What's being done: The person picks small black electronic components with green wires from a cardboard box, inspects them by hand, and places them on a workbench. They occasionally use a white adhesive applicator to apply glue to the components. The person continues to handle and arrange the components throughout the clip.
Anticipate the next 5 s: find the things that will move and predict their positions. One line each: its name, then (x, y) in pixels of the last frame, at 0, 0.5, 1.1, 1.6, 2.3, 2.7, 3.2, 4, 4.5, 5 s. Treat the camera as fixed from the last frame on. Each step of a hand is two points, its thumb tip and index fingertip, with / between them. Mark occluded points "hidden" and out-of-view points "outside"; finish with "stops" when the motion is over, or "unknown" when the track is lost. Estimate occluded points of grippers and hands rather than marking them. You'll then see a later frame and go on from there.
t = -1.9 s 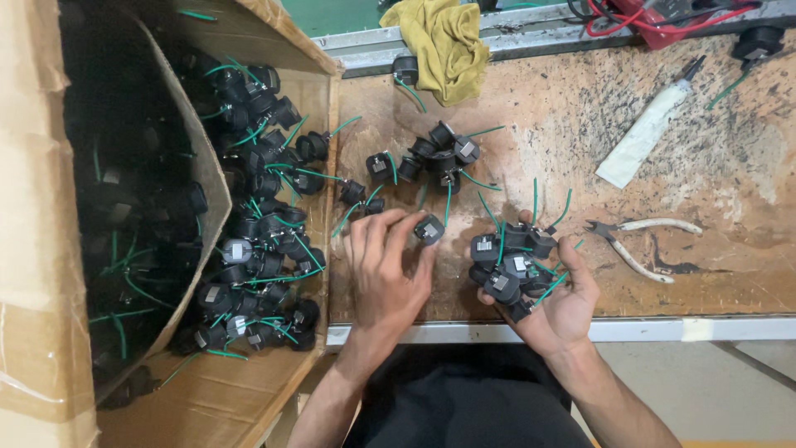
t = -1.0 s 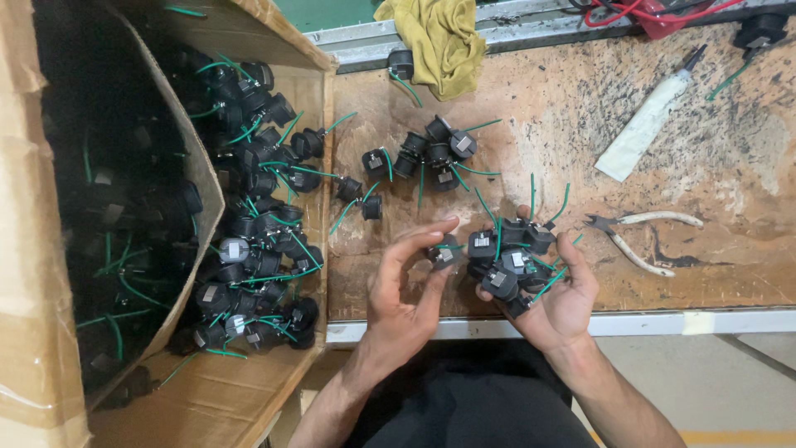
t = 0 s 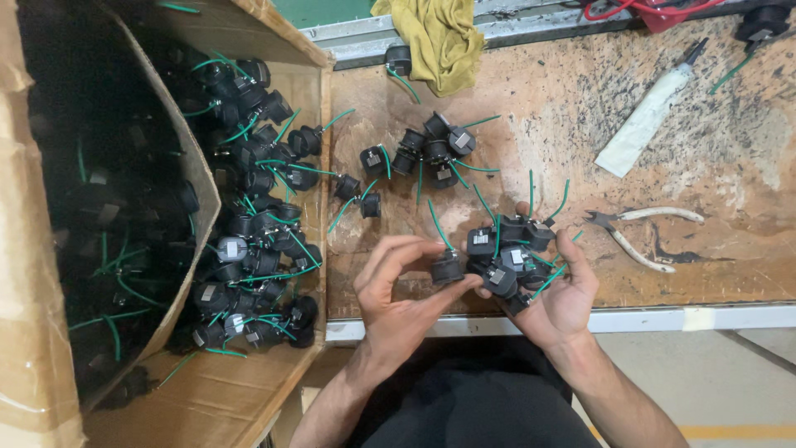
black component with green wire: (448, 269) (485, 272) hidden hidden hidden hidden hidden hidden hidden hidden
black component with green wire: (437, 151) (437, 151) (430, 167) (426, 179) (456, 237) (467, 259) (470, 264) (547, 300) stops
black component with green wire: (444, 175) (444, 175) (444, 175) (444, 175) (444, 175) (444, 175) (444, 175) (444, 175) (454, 201) (472, 249)
left hand: (472, 280)/(438, 244) (503, 283)/(492, 246) (434, 208)/(442, 146) (429, 212)/(432, 169) (463, 256)/(458, 212) (491, 279)/(466, 242) (493, 279)/(467, 242) (517, 264)/(476, 250) (455, 222)/(443, 184) (496, 257)/(466, 215)
right hand: (569, 229)/(519, 204) (567, 230)/(514, 213) (568, 229)/(502, 221) (569, 228)/(504, 216) (570, 228)/(501, 217) (569, 228)/(499, 217) (570, 228)/(500, 218) (566, 236)/(510, 234) (571, 228)/(510, 211) (570, 231)/(497, 224)

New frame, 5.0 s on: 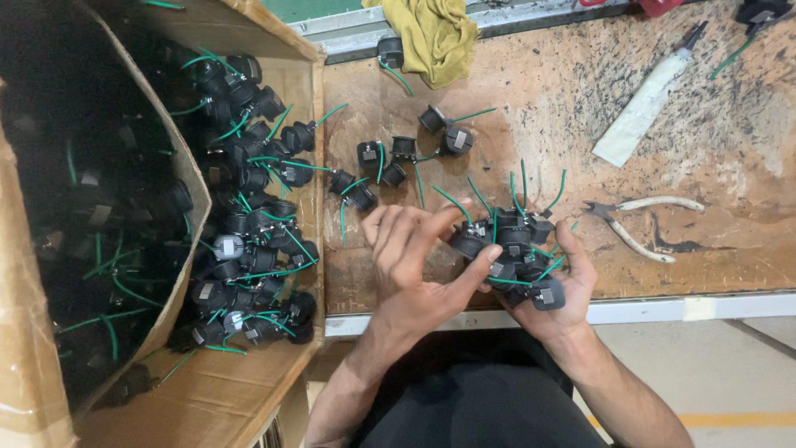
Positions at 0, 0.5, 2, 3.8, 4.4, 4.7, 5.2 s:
bunch of black components with green wires: (516, 256) (518, 256) outside hidden hidden hidden hidden
handful of black components with green wires: hidden hidden hidden hidden hidden (319, 227) (407, 190)
left hand: (493, 250)/(462, 209) (506, 271)/(468, 229) (466, 298)/(459, 295) (491, 304)/(482, 294) (489, 303)/(482, 299) (493, 305)/(489, 294) (477, 301)/(469, 291)
right hand: (570, 222)/(496, 217) (568, 223)/(495, 220) outside (736, 165)/(795, 86) (322, 267)/(280, 200) (315, 263)/(276, 200) (424, 215)/(414, 153)

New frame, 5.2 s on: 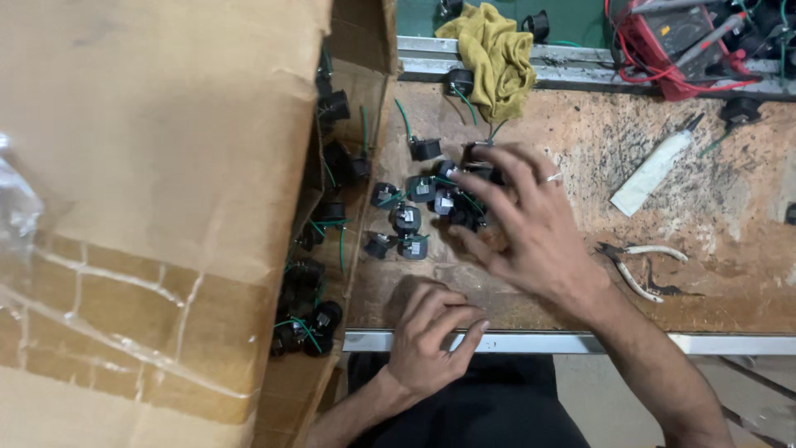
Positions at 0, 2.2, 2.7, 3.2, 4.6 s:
right hand: (452, 235)/(458, 176) (488, 267)/(514, 240) (490, 267)/(518, 241) (494, 269)/(535, 249) (503, 283)/(523, 252)

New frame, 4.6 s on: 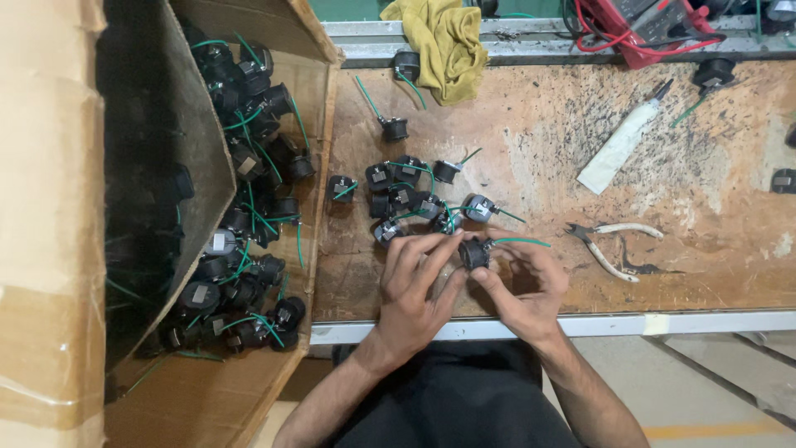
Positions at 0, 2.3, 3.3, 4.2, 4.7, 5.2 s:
black component with green wire: (474, 254) (524, 238) (523, 262) (524, 261) (529, 258) (530, 258)
black component with green wire: (479, 208) (483, 209) (490, 234) (493, 237) (500, 236) (491, 234)
left hand: (464, 270)/(459, 235) (568, 438)/(543, 412) (472, 245)/(468, 231) (470, 244)/(459, 236) (479, 245)/(483, 216) (483, 253)/(482, 209)
right hand: (479, 269)/(496, 237) (475, 224)/(500, 198) (488, 239)/(501, 216) (491, 238)/(501, 214) (493, 237)/(506, 208) (502, 241)/(512, 207)

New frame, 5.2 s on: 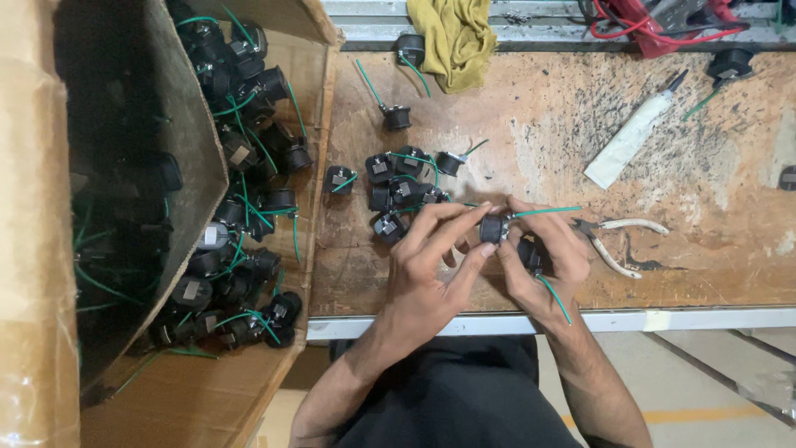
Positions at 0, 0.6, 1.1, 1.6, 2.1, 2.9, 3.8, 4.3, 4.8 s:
black component with green wire: (532, 254) (531, 259) (531, 258) (539, 261) (489, 227) (503, 225) (520, 246) (520, 255) (520, 256)
black component with green wire: (494, 229) (490, 231) (499, 239) (523, 240) hidden hidden hidden hidden hidden
black component with green wire: (449, 219) (449, 219) (449, 219) (449, 219) (447, 217) (475, 205) (503, 205) (519, 215) (510, 212)
left hand: (485, 249)/(486, 204) (479, 246)/(479, 212) (476, 252)/(487, 226) (413, 263)/(404, 239) (415, 251)/(407, 231) (417, 250)/(410, 234) (415, 258)/(408, 239) stops
right hand: (504, 236)/(516, 201) (493, 247)/(508, 217) (482, 255)/(504, 219) (496, 256)/(521, 226) (439, 239)/(465, 199) (469, 218)/(490, 192) (503, 224)/(511, 186) (514, 229)/(509, 196) (505, 233)/(507, 173)

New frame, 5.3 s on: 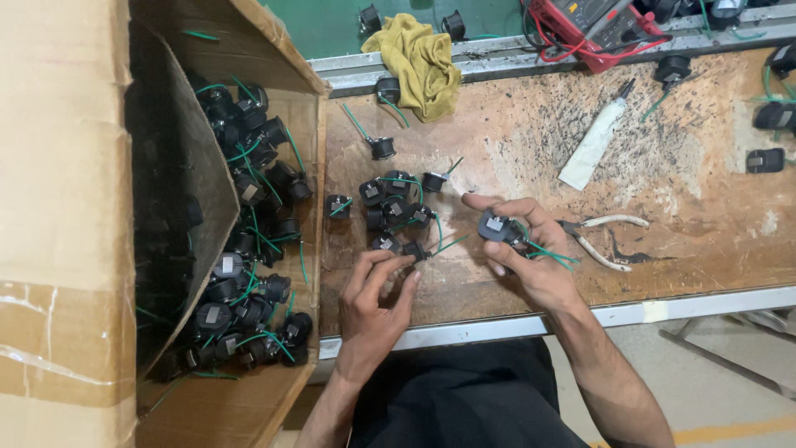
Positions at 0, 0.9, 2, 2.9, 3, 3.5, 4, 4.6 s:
black component with green wire: (414, 251) (413, 253) (464, 256) (496, 256) (504, 252) (513, 257) hidden hidden
black component with green wire: (419, 215) (419, 215) (419, 215) (420, 215) (419, 215) (419, 220) (454, 258) (467, 257)
left hand: (416, 276)/(407, 259) (409, 274)/(428, 240) (475, 275)/(456, 231) (426, 247)/(423, 222) (430, 245)/(424, 220) (441, 250)/(442, 231) (400, 239)/(400, 230) (457, 267)/(445, 235)
right hand: (488, 246)/(494, 213) (521, 237)/(502, 194) (468, 276)/(468, 244) (499, 276)/(475, 252) (509, 273)/(480, 250) (516, 282)/(489, 251) (474, 289)/(481, 256) (474, 275)/(481, 241)

